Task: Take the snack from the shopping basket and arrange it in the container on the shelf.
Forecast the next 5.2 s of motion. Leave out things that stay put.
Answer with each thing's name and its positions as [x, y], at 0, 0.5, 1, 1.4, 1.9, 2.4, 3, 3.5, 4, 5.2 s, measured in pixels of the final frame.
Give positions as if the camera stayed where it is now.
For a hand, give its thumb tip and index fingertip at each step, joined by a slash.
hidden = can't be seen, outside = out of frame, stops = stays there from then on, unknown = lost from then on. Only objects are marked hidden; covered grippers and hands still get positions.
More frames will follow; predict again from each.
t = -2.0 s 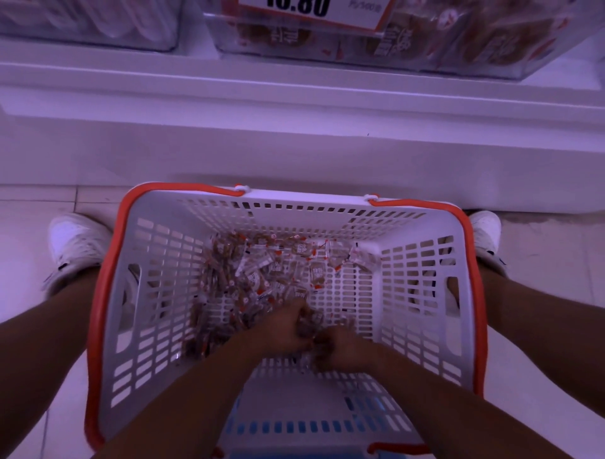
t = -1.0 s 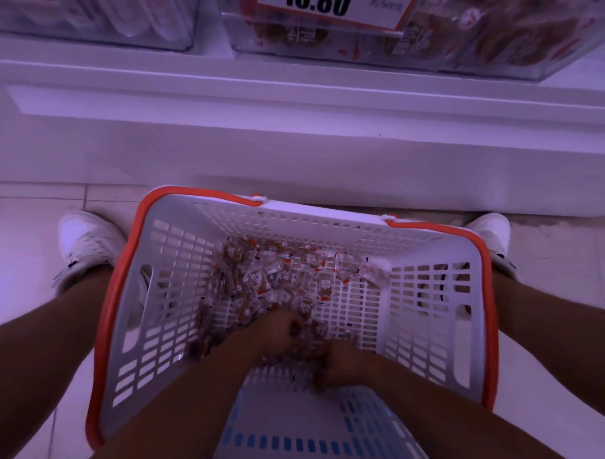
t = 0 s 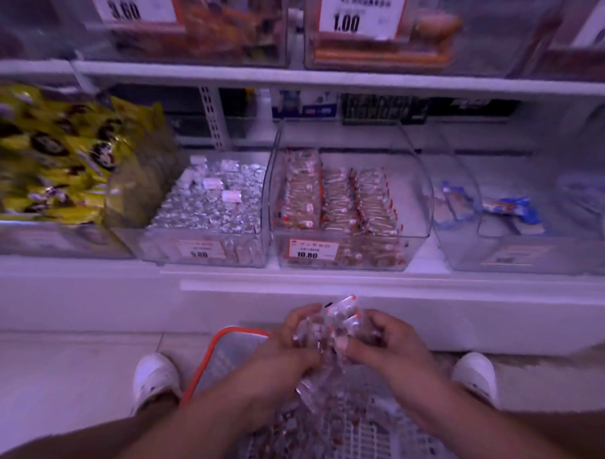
bunch of clear-wrapped brown snacks: [331, 343] [317, 296] [321, 299] [306, 280] [326, 288] [262, 239] [229, 234] [253, 239] [273, 247] [258, 235]
clear-wrapped brown snack packet: hidden hidden hidden hidden hidden [331, 202] [301, 214] [291, 216] hidden hidden
left hand: [324, 371]/[332, 317] [322, 288]/[316, 284] [331, 271]/[318, 268] [313, 254]/[301, 243] [332, 281]/[333, 265] [261, 215]/[263, 207] [216, 202]/[222, 203] [246, 209]/[252, 205] [270, 220]/[268, 203] [275, 222]/[260, 191]
right hand: [334, 348]/[344, 336] [324, 279]/[321, 291] [324, 290]/[329, 269] [341, 258]/[320, 255] [346, 284]/[327, 281] [330, 218]/[332, 194] [302, 223]/[296, 212] [302, 216]/[300, 219] [288, 262]/[272, 258] [303, 235]/[297, 218]

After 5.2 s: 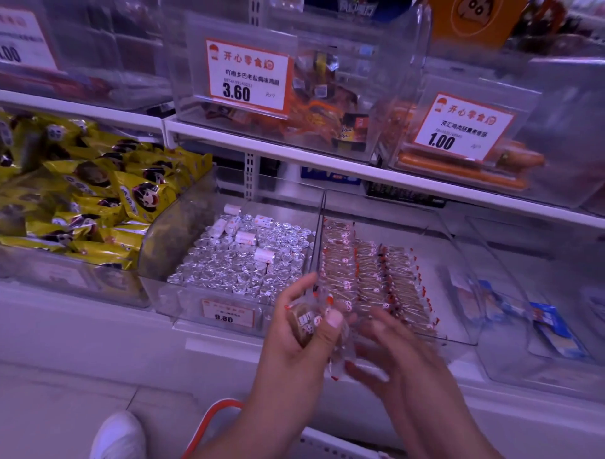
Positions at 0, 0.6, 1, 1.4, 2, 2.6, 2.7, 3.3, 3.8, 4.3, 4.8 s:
bunch of clear-wrapped brown snacks: [320, 329] [384, 258] [367, 239] [367, 239] [365, 238] [367, 240] stops
left hand: [341, 317]/[326, 279] [345, 270]/[327, 228] [324, 280]/[328, 241] [326, 288]/[327, 243] [323, 287]/[327, 244] [319, 286]/[322, 245] [314, 289]/[319, 254] outside outside/[245, 457] outside outside
right hand: [363, 333]/[353, 309] [387, 272]/[385, 254] [372, 243]/[369, 235] [372, 240]/[372, 230] [372, 238]/[374, 240] [376, 240]/[378, 219] [386, 240]/[387, 218] outside outside/[284, 458] outside outside

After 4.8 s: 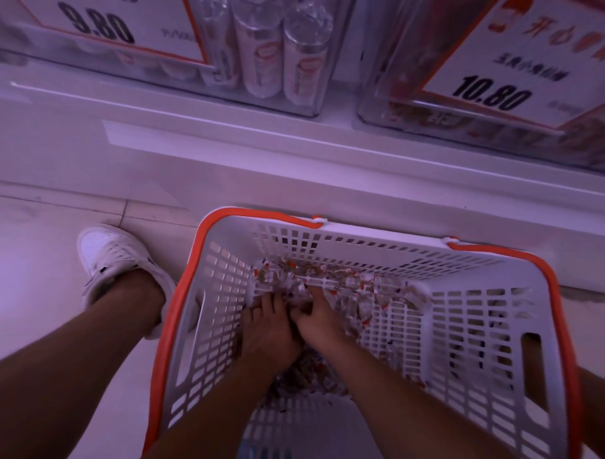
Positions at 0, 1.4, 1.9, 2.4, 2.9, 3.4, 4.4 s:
bunch of clear-wrapped brown snacks: [297, 308] [548, 302] [549, 271] [590, 262] outside hidden hidden
left hand: [299, 327]/[279, 293] [513, 216]/[479, 120] [554, 168]/[509, 147] outside/[597, 105] unknown
right hand: [291, 307]/[300, 284] outside outside outside/[557, 174] unknown

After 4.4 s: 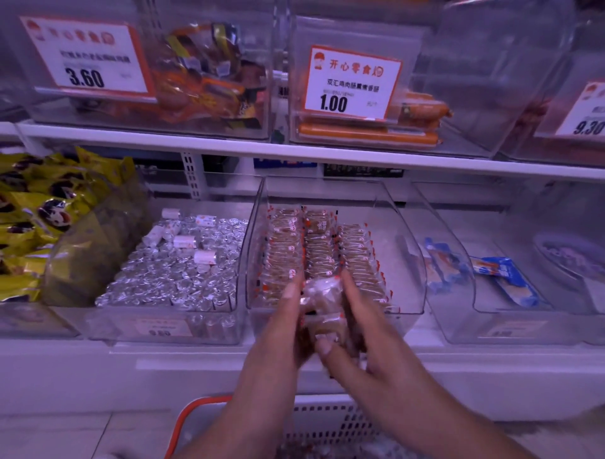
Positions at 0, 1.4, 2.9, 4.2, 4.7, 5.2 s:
bunch of clear-wrapped brown snacks: [325, 310] [315, 232] hidden hidden hidden [321, 244]
bunch of clear-wrapped brown snacks: hidden hidden outside outside outside [317, 450]
left hand: [309, 286]/[334, 276] [254, 280]/[243, 248] outside outside outside [304, 433]/[298, 430]
right hand: [319, 343]/[341, 261] [314, 247]/[324, 210] outside outside outside [343, 432]/[322, 421]

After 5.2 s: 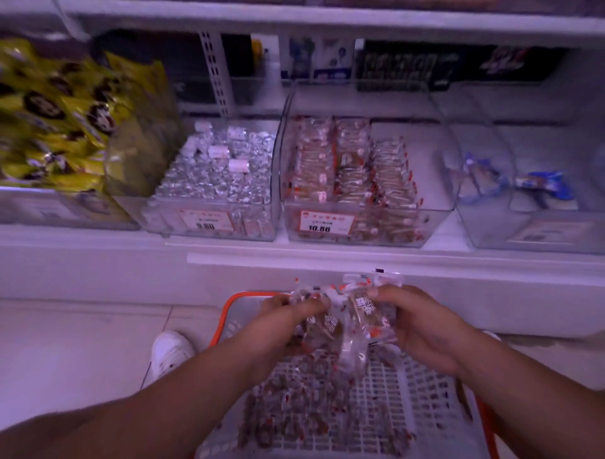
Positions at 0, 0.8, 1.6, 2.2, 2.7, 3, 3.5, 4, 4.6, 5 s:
bunch of clear-wrapped brown snacks: [342, 317] [327, 298] [326, 293] [337, 275] [319, 277] [320, 273] [326, 273] [331, 271] [330, 260] [324, 260]
left hand: [331, 303]/[326, 306] [308, 274]/[331, 285] [299, 255]/[319, 270] [323, 274]/[336, 264] [326, 256]/[323, 264] [323, 260]/[323, 254] [308, 254]/[330, 258] [321, 259]/[320, 251] [321, 252]/[312, 243] [320, 258]/[311, 241]
right hand: [366, 300]/[347, 298] [339, 283]/[333, 298] [331, 285]/[318, 279] [355, 259]/[339, 261] [341, 283]/[321, 279] [330, 277]/[333, 270] [335, 271]/[322, 266] [332, 268]/[317, 258] [344, 260]/[328, 252] [336, 268]/[317, 249]

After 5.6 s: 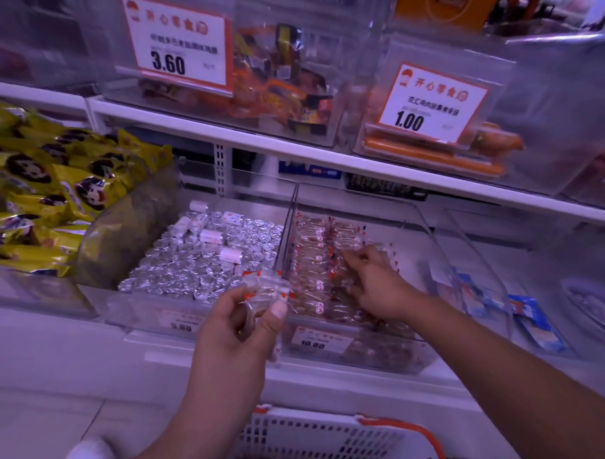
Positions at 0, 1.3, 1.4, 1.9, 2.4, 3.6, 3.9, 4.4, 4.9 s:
bunch of clear-wrapped brown snacks: [265, 305] [285, 318] [287, 326] [326, 325] [351, 288] [350, 298] [347, 312] hidden hidden
left hand: [281, 307]/[267, 286] [298, 311]/[297, 305] [296, 311]/[297, 312] [308, 322]/[314, 295] [268, 296]/[281, 281] [268, 295]/[281, 282] [299, 424]/[312, 419] outside outside
right hand: [350, 286]/[341, 248] [358, 275]/[354, 233] [362, 280]/[360, 241] [324, 350]/[316, 304] [355, 300]/[342, 274] [358, 289]/[359, 250] outside/[325, 457] outside outside

